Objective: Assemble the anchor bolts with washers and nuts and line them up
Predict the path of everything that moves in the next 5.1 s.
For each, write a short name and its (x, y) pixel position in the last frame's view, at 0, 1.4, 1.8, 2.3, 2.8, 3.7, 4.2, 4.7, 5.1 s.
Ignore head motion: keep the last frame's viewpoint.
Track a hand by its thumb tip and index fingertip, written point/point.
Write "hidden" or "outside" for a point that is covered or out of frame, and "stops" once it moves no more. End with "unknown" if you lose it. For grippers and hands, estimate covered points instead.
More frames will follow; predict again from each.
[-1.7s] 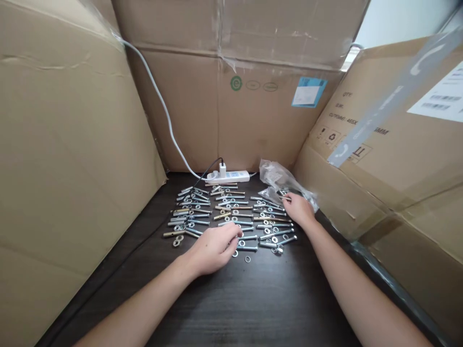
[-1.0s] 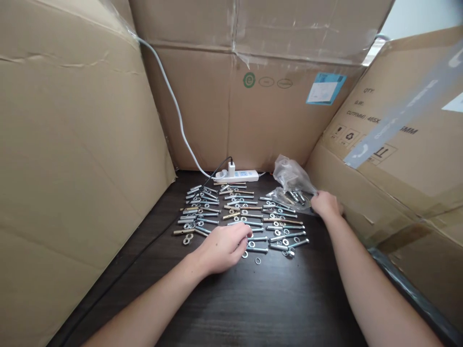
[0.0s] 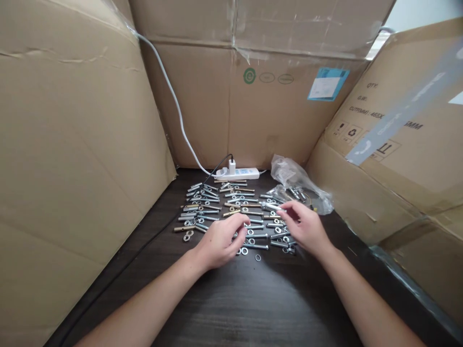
silver anchor bolt: (275, 208) (263, 235) stops
silver hex nut: (266, 205) (253, 234) (255, 234) (255, 234) stops
silver anchor sleeve: (278, 209) (266, 236) stops
left hand: (245, 229)/(250, 227) (251, 234)/(255, 235) (251, 233)/(255, 236) (251, 233)/(256, 236) (251, 234)/(255, 233) (252, 235)/(255, 237) stops
right hand: (280, 212)/(280, 212) (258, 243)/(251, 235) (259, 243)/(252, 234) (259, 243)/(254, 234) (260, 243)/(257, 235) stops

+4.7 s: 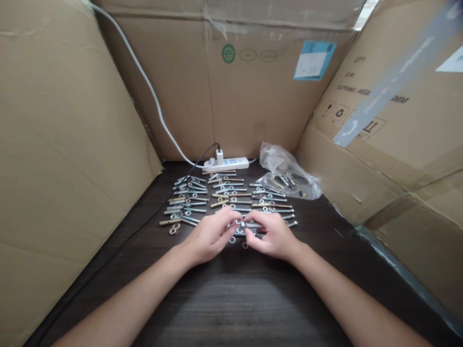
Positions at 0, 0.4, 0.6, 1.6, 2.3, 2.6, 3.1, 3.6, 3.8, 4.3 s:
left hand: (235, 226)/(241, 225) (235, 227)/(243, 228) (236, 228)/(243, 229) (234, 228)/(242, 229) (236, 229)/(241, 232) (236, 228)/(238, 235) (234, 229)/(242, 229) stops

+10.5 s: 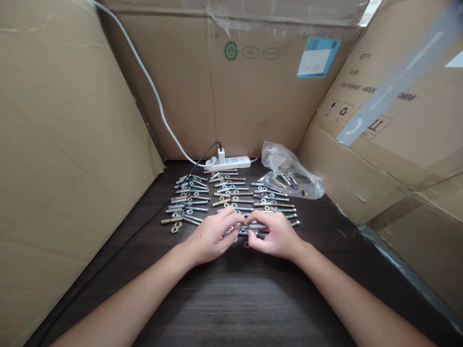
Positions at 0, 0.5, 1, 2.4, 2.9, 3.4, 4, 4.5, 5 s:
silver anchor bolt: (253, 227) (253, 227) (254, 227) (248, 236) (247, 242) (248, 239) (249, 245) (251, 232) (251, 228)
silver hex nut: (244, 228) (244, 227) (244, 228) (227, 251) hidden hidden hidden (228, 257) (228, 257)
thin spring washer: hidden hidden (247, 227) (242, 236) (239, 242) (238, 241) (237, 252) stops
flat silver washer: hidden hidden (249, 227) (245, 236) (242, 243) (242, 240) (241, 246) (236, 236) (241, 256)
silver anchor sleeve: (258, 227) (258, 227) (258, 227) (252, 235) (249, 241) (250, 239) (251, 244) (255, 231) (254, 227)
left hand: (238, 229)/(245, 229) (239, 227)/(239, 235) (238, 229)/(243, 228) (230, 254)/(224, 255) (235, 251)/(231, 248) (232, 245)/(230, 251) (230, 246)/(229, 255) (230, 240)/(230, 250) (233, 243)/(236, 251)
right hand: (251, 234)/(247, 228) (251, 234)/(248, 228) (251, 234)/(248, 228) (249, 242)/(244, 238) (246, 250)/(243, 246) (246, 247)/(240, 243) (246, 255)/(239, 250) (254, 235)/(251, 236) (254, 232)/(249, 232)

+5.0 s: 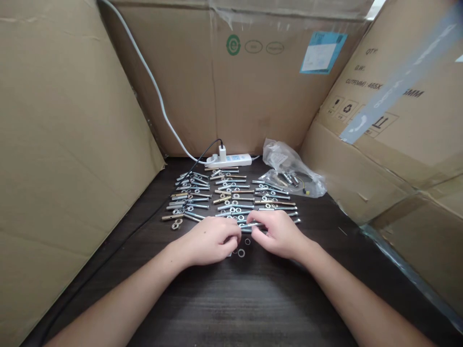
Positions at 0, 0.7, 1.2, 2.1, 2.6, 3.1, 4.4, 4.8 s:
silver anchor bolt: (252, 226) (250, 229) (245, 230) (247, 219) (248, 230) (250, 240) stops
silver anchor sleeve: (255, 225) (248, 229) (238, 231) (233, 220) (230, 232) (232, 239) (228, 241) (225, 241)
left hand: (233, 240)/(237, 248) (243, 234)/(247, 229) (242, 235)/(241, 233) (237, 222)/(239, 218) (234, 234)/(231, 235) (232, 240)/(229, 243) (224, 245)/(221, 244) (224, 243)/(222, 242)
right hand: (255, 229)/(249, 229) (253, 234)/(243, 227) (246, 235)/(237, 223) (253, 219)/(256, 230) (253, 226)/(261, 236) (248, 244)/(253, 247) (259, 242)/(259, 243) (251, 253)/(251, 251)

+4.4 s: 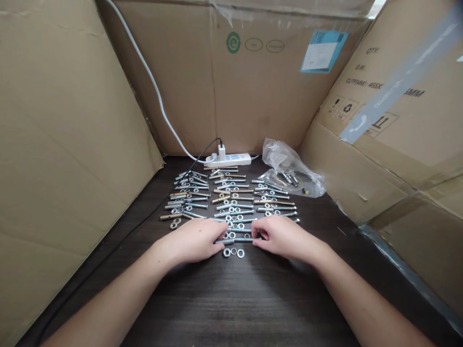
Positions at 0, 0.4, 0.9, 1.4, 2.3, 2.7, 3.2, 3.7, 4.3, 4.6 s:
second anchor bolt with nut: hidden hidden hidden hidden hidden hidden hidden (312, 186) (243, 212) (243, 212)
left hand: (223, 244)/(219, 244) (223, 242)/(221, 242) (225, 243)/(223, 246) (227, 251)/(226, 248) (225, 217)/(221, 223) (226, 218)/(222, 224) (226, 218)/(223, 225) (226, 218)/(223, 225) (232, 219)/(237, 210) (233, 219)/(236, 211)
right hand: (258, 242)/(257, 242) (250, 253)/(249, 251) (244, 255)/(245, 253) (242, 252)/(243, 251) (290, 189)/(285, 183) (291, 188)/(289, 182) (300, 190)/(298, 191) (305, 185)/(305, 188) (253, 217)/(250, 214) (255, 218)/(251, 214)

